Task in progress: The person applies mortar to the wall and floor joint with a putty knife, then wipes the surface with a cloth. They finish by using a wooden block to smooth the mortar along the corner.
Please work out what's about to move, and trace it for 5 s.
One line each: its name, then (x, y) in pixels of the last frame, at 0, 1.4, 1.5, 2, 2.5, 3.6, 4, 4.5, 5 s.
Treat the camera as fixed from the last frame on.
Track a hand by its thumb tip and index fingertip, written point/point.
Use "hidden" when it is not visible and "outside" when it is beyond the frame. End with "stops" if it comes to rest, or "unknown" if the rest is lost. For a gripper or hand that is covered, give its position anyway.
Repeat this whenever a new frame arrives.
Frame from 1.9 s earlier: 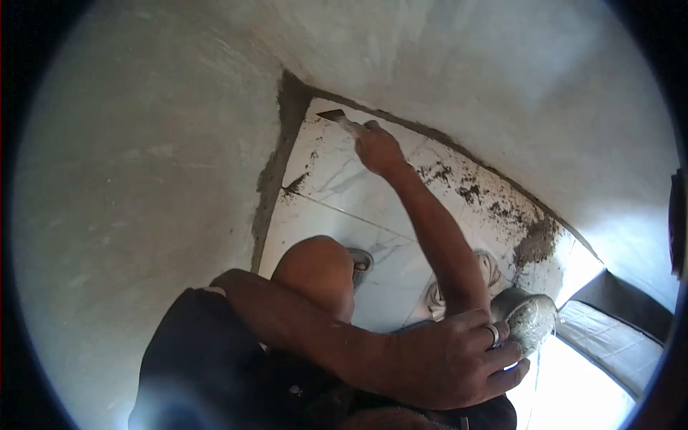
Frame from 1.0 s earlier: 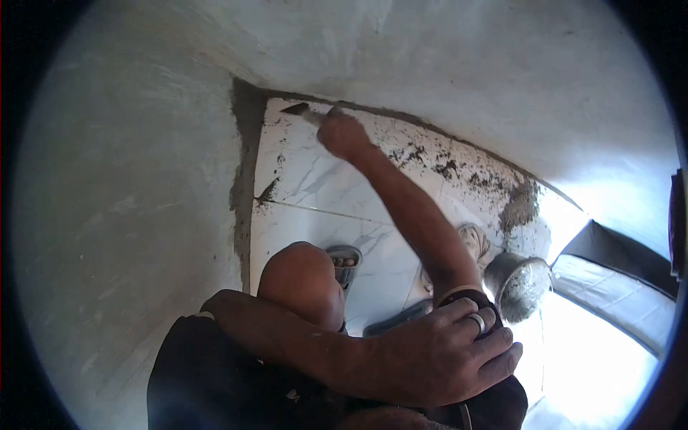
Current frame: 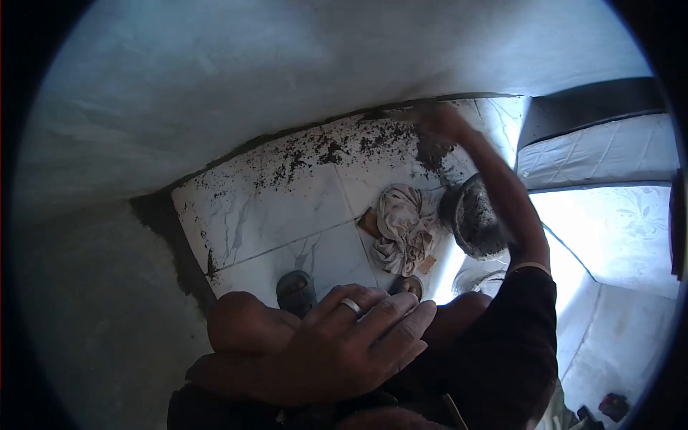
putty knife with wooden handle: (400, 114) (490, 117) (502, 116) (492, 99) (483, 104) hidden hidden (527, 114) (520, 98)
left hand: (410, 345)/(418, 309) (416, 316)/(431, 281) (412, 318)/(428, 281) (407, 313)/(421, 277) (398, 315)/(410, 277) (390, 269)/(395, 229) (377, 258)/(380, 222) unknown
right hand: (422, 121)/(404, 109) (498, 124)/(494, 114) (506, 120)/(507, 114) (491, 101)/(490, 102) (483, 107)/(484, 108) (417, 128)/(417, 121) (457, 124)/(458, 115) (524, 111)/(525, 113) (516, 99)/(520, 100)

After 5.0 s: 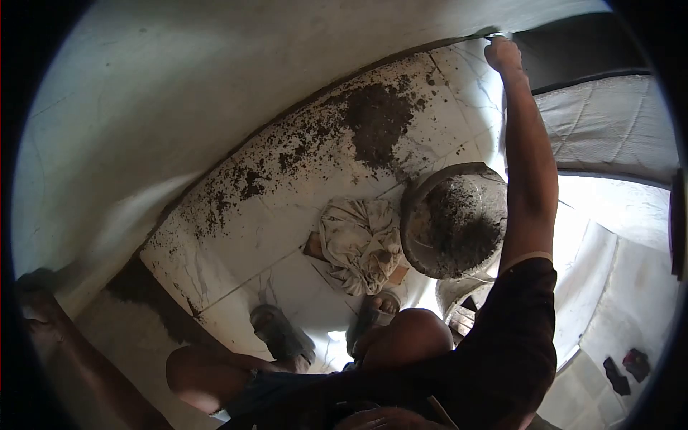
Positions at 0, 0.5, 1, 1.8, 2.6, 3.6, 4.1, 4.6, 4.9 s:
putty knife with wooden handle: (493, 39) (498, 53) (406, 84) (424, 94) (291, 254) (346, 206) (400, 218) (435, 84) (401, 147)
right hand: (487, 40)/(494, 41) (487, 58)/(488, 51) (410, 98)/(405, 79) (426, 106)/(419, 90) (329, 291)/(314, 268) (353, 258)/(368, 227) (395, 275)/(415, 240) (424, 93)/(430, 84) (394, 178)/(398, 150)

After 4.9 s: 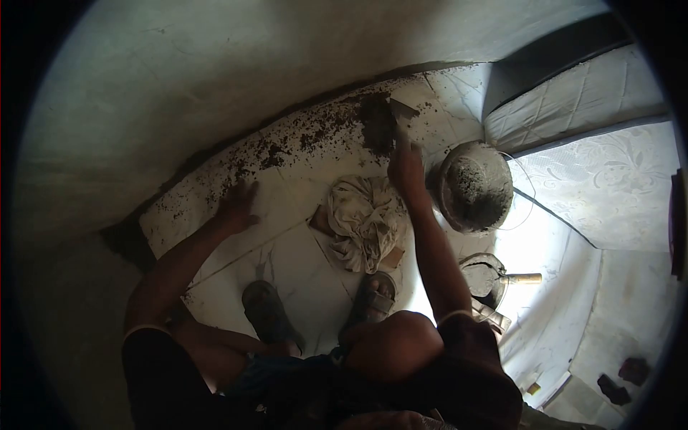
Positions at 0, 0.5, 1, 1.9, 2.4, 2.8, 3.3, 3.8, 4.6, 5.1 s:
putty knife with wooden handle: (403, 127) (388, 144) (382, 117) (416, 158) (413, 141) (388, 133) (385, 116) (455, 203) (372, 127) (375, 118)
right hand: (397, 150)/(401, 130) (399, 171)/(396, 152) (391, 144)/(388, 123) (404, 181)/(416, 164) (404, 167)/(410, 149) (400, 159)/(396, 139) (395, 139)/(392, 119) (443, 219)/(452, 201) (380, 153)/(374, 129) (384, 152)/(382, 128)

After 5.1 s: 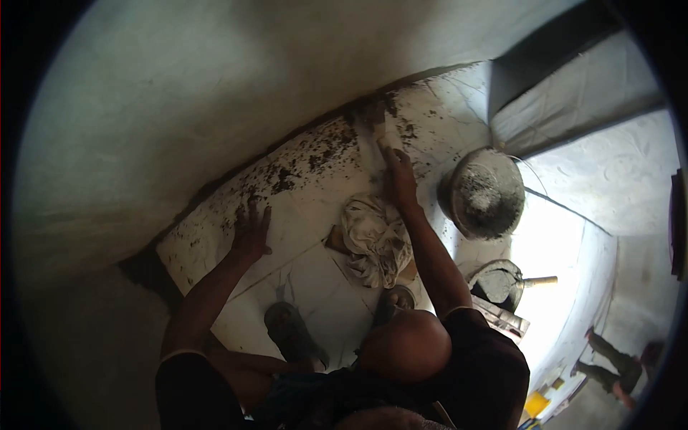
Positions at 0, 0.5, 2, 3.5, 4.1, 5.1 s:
putty knife with wooden handle: (381, 134) (472, 214) (475, 212) (461, 224) (440, 90) (432, 83)
right hand: (393, 168)/(389, 144) (461, 244)/(470, 221) (463, 240)/(467, 218) (450, 249)/(457, 228) (434, 96)/(441, 97) (426, 68)/(437, 79)

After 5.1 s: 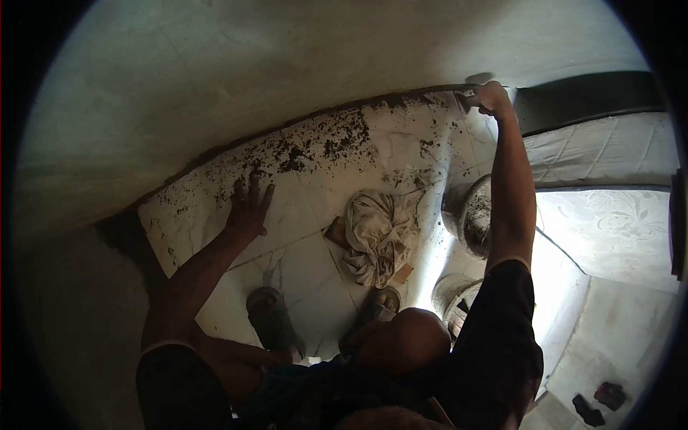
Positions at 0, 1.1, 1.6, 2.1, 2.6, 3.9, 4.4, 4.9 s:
putty knife with wooden handle: (470, 100) (483, 123) (478, 105) (486, 108) (489, 110) (447, 106) (418, 109) (450, 133)
right hand: (469, 85)/(475, 98) (492, 124)/(494, 117) (487, 109)/(483, 102) (499, 112)/(492, 104) (496, 109)/(498, 108) (442, 93)/(442, 87) (427, 113)/(429, 112) (449, 128)/(453, 135)

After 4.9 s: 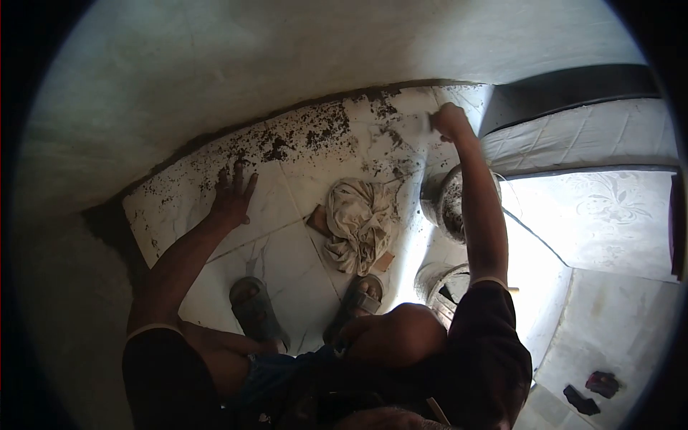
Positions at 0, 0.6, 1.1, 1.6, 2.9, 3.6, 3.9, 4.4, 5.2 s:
putty knife with wooden handle: (427, 123) (416, 137) (406, 150) (413, 159) (338, 220) (353, 211) (399, 187) (380, 168) (304, 220)
crumpled stained white cloth: (360, 225) (360, 225) (356, 239) (348, 265) (349, 266) (349, 266) (350, 265) (348, 271) (318, 277)
flat wooden block: (318, 220) (318, 220) (382, 264) hidden hidden hidden hidden hidden (298, 276)
left hand: (245, 219)/(255, 172) (247, 212)/(254, 168) (350, 238)/(371, 214) (359, 256)/(368, 236) (336, 267)/(362, 245) (343, 263)/(364, 248) (343, 264)/(364, 248) (340, 267)/(361, 250) (278, 291)/(285, 267)
right hand: (426, 118)/(430, 125) (424, 140)/(429, 147) (416, 145)/(425, 153) (413, 156)/(420, 160) (359, 229)/(353, 219) (372, 223)/(374, 210) (411, 202)/(408, 191) (393, 196)/(387, 171) (321, 244)/(303, 218)

